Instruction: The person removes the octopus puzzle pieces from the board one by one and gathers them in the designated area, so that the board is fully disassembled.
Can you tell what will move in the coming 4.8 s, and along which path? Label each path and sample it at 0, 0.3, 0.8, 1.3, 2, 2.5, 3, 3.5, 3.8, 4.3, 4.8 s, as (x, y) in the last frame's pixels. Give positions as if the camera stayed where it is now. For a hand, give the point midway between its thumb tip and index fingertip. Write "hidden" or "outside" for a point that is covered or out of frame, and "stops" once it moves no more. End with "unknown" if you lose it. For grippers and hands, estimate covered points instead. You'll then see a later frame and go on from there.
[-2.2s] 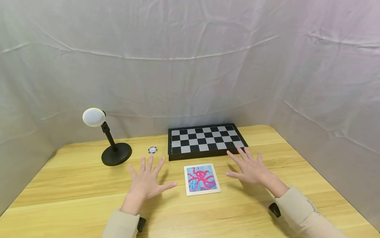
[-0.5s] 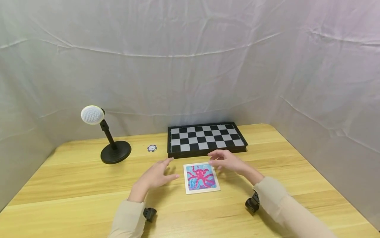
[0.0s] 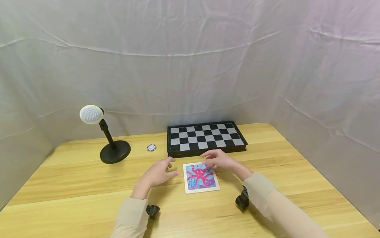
left hand: (179, 166) (180, 166) (183, 167) (184, 169) (189, 170) (190, 172) (189, 172) (189, 172) (189, 172) (189, 170) (190, 164)
right hand: (203, 160) (202, 163) (203, 167) stops

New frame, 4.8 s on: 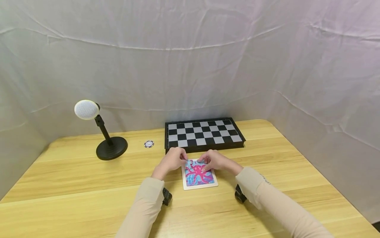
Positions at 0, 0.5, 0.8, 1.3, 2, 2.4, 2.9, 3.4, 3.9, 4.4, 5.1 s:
blue and pink puzzle corner piece: (189, 164) (187, 163) (184, 163) (178, 163) (169, 163) (161, 163) (151, 166) stops
left hand: (188, 161) (187, 158) (184, 158) (177, 158) (168, 159) (160, 159) (150, 162) (150, 161) (161, 157) (169, 157) (181, 159)
right hand: (200, 166) (201, 166) (201, 166) (204, 165) (208, 164) stops

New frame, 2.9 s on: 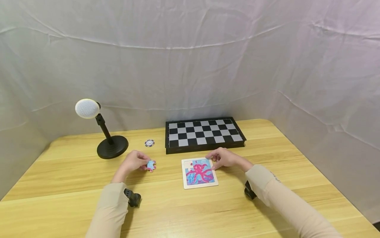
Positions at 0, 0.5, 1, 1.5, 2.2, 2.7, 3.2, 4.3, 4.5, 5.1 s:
left hand: (151, 161) (151, 160) (161, 156) (169, 156) (182, 158) (192, 162) (194, 166) stops

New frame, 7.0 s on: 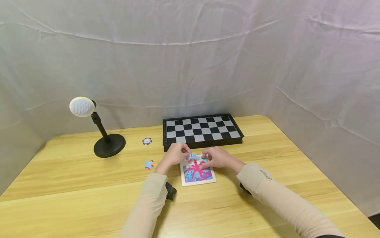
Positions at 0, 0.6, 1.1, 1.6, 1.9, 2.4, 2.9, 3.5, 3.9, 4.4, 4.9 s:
blue and pink puzzle edge piece: (192, 157) (179, 154) (168, 156) (163, 160) (161, 161) stops
left hand: (190, 154) (177, 152) (165, 153) (159, 157) (158, 158) (159, 156) (171, 154) (189, 157) (197, 159) (200, 161) (200, 161)

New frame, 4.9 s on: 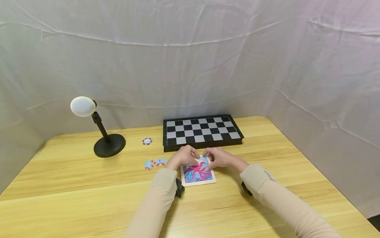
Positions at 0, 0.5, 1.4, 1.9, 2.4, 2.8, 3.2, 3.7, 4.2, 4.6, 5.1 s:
light blue puzzle corner piece: (204, 160) (204, 159) (203, 158) (200, 157) (195, 156) (187, 156) (179, 156) (173, 157) (172, 159) stops
left hand: (200, 162) (199, 158) (201, 156) (199, 153) (193, 152) (186, 152) (178, 152) (172, 153) (170, 156) (169, 156) (175, 155)

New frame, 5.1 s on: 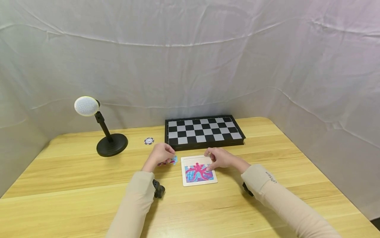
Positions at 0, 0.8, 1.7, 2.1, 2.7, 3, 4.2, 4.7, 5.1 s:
left hand: (176, 155) (185, 166) (187, 171) stops

